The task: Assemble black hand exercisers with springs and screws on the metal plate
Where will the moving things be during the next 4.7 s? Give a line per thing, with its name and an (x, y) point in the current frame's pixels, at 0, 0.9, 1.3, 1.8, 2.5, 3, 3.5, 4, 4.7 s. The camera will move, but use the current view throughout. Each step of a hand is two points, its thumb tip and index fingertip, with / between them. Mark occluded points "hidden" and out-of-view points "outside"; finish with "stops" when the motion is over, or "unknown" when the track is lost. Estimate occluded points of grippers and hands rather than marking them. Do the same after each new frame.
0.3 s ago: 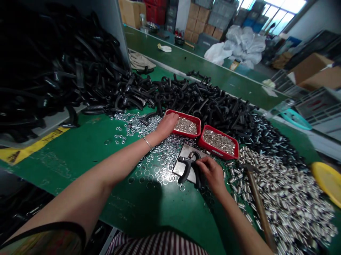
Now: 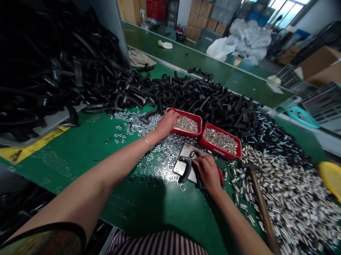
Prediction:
wooden-handled hammer: (261, 200) (257, 191) (271, 191) (223, 179) (228, 190) (227, 192) (225, 191) (224, 192) (230, 190)
left hand: (178, 118)/(180, 118) (173, 124)/(174, 124) (190, 148)/(191, 149) (188, 151)/(189, 152) (198, 148)/(196, 150) (197, 150)/(196, 151) (197, 149)/(196, 150) (197, 149)/(195, 150) (200, 152)/(197, 152)
right hand: (196, 162)/(194, 163) (249, 181)/(250, 176) (267, 195)/(271, 197) (222, 187)/(223, 187) (226, 188)/(221, 191) (225, 190)/(219, 190) (222, 189)/(217, 189) (222, 189)/(216, 190) (226, 184)/(221, 182)

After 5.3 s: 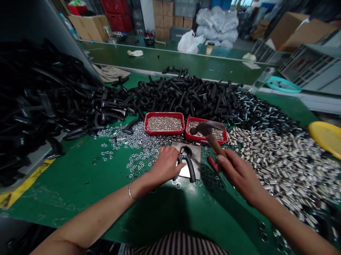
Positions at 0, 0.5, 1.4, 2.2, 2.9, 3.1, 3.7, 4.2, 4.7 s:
black hand exerciser: (185, 160) (184, 161) (99, 177) (100, 181) stops
wooden-handled hammer: (220, 154) (204, 155) (255, 176) (258, 182) stops
left hand: (184, 162)/(179, 155) (184, 162)/(179, 155) (91, 182)/(90, 180) (159, 168)/(147, 152) (132, 157)/(136, 151) (138, 159)/(139, 156) (140, 159)/(138, 157) (138, 158)/(137, 156) (143, 160)/(143, 155)
right hand: (216, 159)/(214, 161) (204, 159)/(209, 163) (254, 183)/(252, 180) (169, 187)/(162, 181) (198, 149)/(199, 146) stops

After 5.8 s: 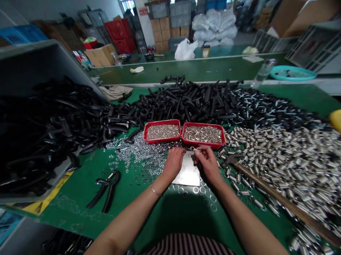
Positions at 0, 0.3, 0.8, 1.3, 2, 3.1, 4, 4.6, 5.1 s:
black exerciser handle: hidden hidden hidden hidden (124, 134) (179, 170) (179, 162) (181, 163) (193, 173)
steel coil spring: (190, 152) (187, 154) (188, 158) (185, 159) (196, 154) (188, 154) (176, 152) (175, 149) (189, 153)
left hand: (185, 153)/(187, 152) (183, 152)/(184, 149) (189, 157)/(189, 156) (183, 163)/(187, 161) (125, 137)/(128, 131) (185, 156)/(185, 159) (180, 152)/(183, 153) (183, 151)/(185, 154) (193, 154)/(196, 160)
right hand: (197, 152)/(198, 149) (192, 154)/(192, 152) (192, 155)/(193, 156) (188, 157)/(187, 154) (194, 154)/(196, 151) (196, 153)/(195, 151) (188, 157)/(186, 157) (187, 165)/(182, 156) (229, 130)/(227, 126)

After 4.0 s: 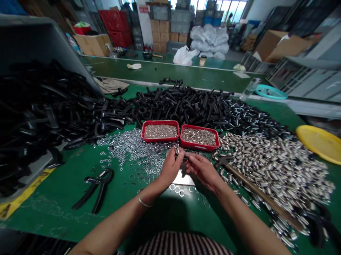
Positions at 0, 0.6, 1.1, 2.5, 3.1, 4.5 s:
black exerciser handle: (180, 161) (184, 161) (194, 170) (188, 166) (187, 160) (223, 178)
steel coil spring: (177, 152) (176, 149) (186, 154) (184, 145) (180, 148) (199, 159)
black-knobbed adjusting screw: hidden hidden hidden (197, 159) (191, 158) (216, 174)
left hand: (182, 152)/(184, 153) (185, 151)/(185, 154) (192, 154)/(194, 160) (192, 148)/(190, 152) (187, 149)/(186, 152) (215, 164)/(213, 166)
right hand: (190, 156)/(187, 156) (188, 164)/(183, 156) (222, 135)/(220, 131) (198, 164)/(197, 161) (190, 162)/(189, 163) (221, 171)/(213, 184)

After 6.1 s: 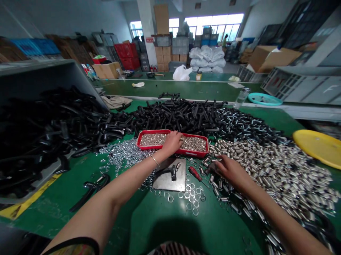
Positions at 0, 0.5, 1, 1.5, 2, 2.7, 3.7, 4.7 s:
red tray of long rivets: (192, 145) (191, 144) (199, 143) (199, 143) (199, 143) (196, 146) (189, 144) (187, 144)
left hand: (179, 141)/(182, 137) (173, 139)/(176, 137) (186, 163)/(190, 158) (181, 154)/(182, 147) (186, 155)/(183, 148) (182, 153)/(180, 156) (172, 140)/(175, 135) (168, 176)/(171, 167)
right hand: (216, 161)/(215, 158) (204, 143)/(204, 146) (211, 147)/(212, 151) (211, 147)/(213, 151) (211, 147)/(213, 151) (210, 147)/(210, 149) unknown

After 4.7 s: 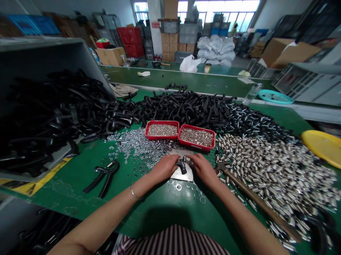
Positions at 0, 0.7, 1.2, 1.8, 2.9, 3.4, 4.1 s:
wooden-handled hammer: (253, 198) (253, 198) (253, 198) (253, 198) (253, 198) (253, 198) (235, 178)
left hand: (178, 166)/(181, 158) (185, 173)/(185, 159) (186, 173)/(184, 157) (182, 155)/(182, 150) (182, 158)/(181, 159) (183, 157)/(183, 159) (187, 161)/(185, 159)
right hand: (193, 162)/(186, 157) (200, 149)/(196, 146) (200, 138)/(201, 139) (203, 133)/(204, 135) unknown

